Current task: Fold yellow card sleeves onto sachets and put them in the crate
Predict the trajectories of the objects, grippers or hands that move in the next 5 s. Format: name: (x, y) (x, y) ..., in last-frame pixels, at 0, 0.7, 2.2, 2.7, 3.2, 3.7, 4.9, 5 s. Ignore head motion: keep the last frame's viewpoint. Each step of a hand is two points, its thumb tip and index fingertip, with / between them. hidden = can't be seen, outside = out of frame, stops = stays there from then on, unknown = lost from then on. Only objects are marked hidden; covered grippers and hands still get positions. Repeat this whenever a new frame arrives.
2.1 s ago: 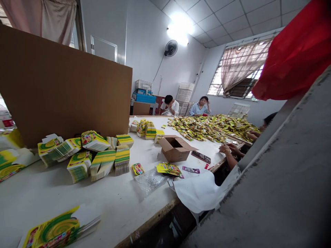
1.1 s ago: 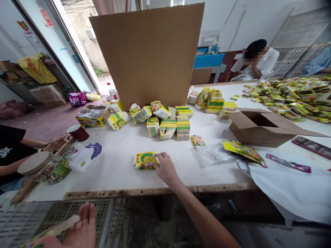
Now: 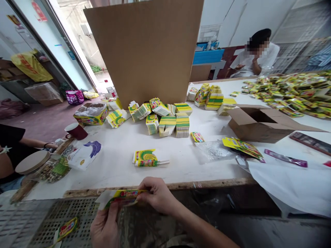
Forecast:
yellow card sleeve: (122, 197) (138, 206) (133, 188) (137, 190) (140, 193) (135, 196) (76, 231) (76, 231)
yellow card sleeve: (146, 158) (146, 158) (146, 158) (146, 158) (146, 158) (146, 158) (120, 201) (120, 200)
left hand: (110, 200)/(111, 194) (143, 209)/(131, 193) (123, 195)/(115, 189) (129, 197)/(121, 187) (138, 203)/(132, 188) (143, 202)/(130, 192) (113, 203)/(115, 193) (115, 200)/(115, 193)
right hand: (136, 195)/(139, 195) (134, 201)/(128, 187) (143, 196)/(139, 183) (144, 199)/(142, 177) (141, 195)/(141, 169) (139, 183)/(135, 172) (131, 206)/(136, 201) (136, 198)/(143, 198)

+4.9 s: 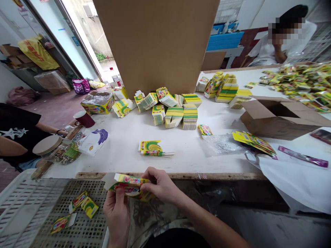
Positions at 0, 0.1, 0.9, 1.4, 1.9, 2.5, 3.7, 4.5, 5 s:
yellow card sleeve: (128, 185) (128, 184) (147, 186) (145, 188) (145, 186) (140, 177) (94, 194) (98, 196) (98, 196)
yellow card sleeve: (151, 147) (151, 147) (151, 147) (151, 147) (151, 147) (151, 147) (149, 147) (132, 179) (140, 186)
left hand: (122, 186)/(123, 178) (123, 184)/(123, 178) (152, 190)/(144, 182) (149, 191)/(139, 179) (149, 193)/(140, 179) (130, 180)/(126, 175) (92, 192)/(101, 189) (127, 178)/(126, 176) (150, 192)/(137, 175)
right hand: (138, 190)/(143, 186) (143, 184)/(149, 184) (144, 175)/(141, 165) (147, 177)/(144, 165) (146, 203)/(137, 177) (146, 187)/(143, 176) (158, 155)/(158, 152) (142, 184)/(145, 180) (146, 186)/(147, 158)

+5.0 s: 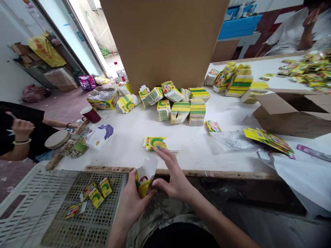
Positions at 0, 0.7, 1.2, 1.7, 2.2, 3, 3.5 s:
yellow card sleeve: (144, 181) (151, 186) (148, 178) (146, 173) (148, 173) (149, 176) (150, 178)
left hand: (154, 187)/(141, 170) (152, 193)/(147, 176) (147, 187)/(139, 173) (146, 182)/(129, 169) (139, 176)/(132, 171) unknown
right hand: (150, 182)/(151, 154) (149, 178)/(140, 170) (155, 175)/(148, 164) (158, 177)/(152, 168) (160, 178)/(152, 172) unknown

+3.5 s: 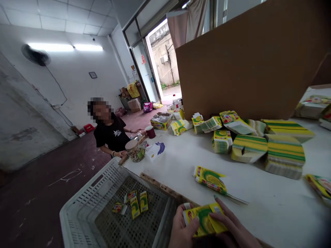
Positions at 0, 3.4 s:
yellow card sleeve: (205, 219) (196, 214)
right hand: (221, 230)/(210, 214) (210, 232)/(206, 217)

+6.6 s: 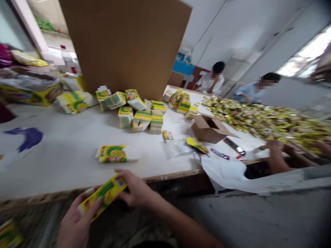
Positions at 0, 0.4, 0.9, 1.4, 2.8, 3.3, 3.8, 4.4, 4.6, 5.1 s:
yellow card sleeve: (103, 196) (99, 198) (30, 246) outside stops
yellow card sleeve: (112, 154) (112, 154) (113, 153) (116, 153) (107, 192) (119, 206) (112, 195) (101, 194) (101, 195) (99, 198)
left hand: (104, 194)/(94, 189) (95, 200)/(86, 195) unknown
right hand: (115, 199)/(115, 177) (114, 186)/(113, 170) (121, 165)/(120, 159) (125, 158)/(126, 154) (121, 204)/(133, 165) (116, 195)/(103, 189) (120, 191)/(116, 170) (116, 200)/(109, 189) (116, 200)/(108, 191) (110, 194)/(112, 171)

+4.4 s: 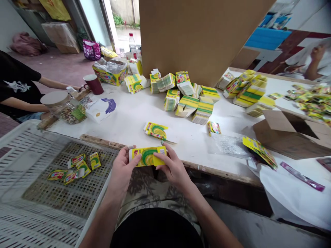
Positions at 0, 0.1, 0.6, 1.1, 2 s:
yellow card sleeve: (148, 156) (147, 156) (146, 157) (128, 163) (71, 179)
yellow card sleeve: (156, 130) (156, 130) (156, 130) (156, 131) (142, 156)
right hand: (158, 164)/(154, 154) (157, 165)/(152, 156) (154, 158)/(157, 142) (163, 139)/(165, 135) (149, 165)/(153, 161)

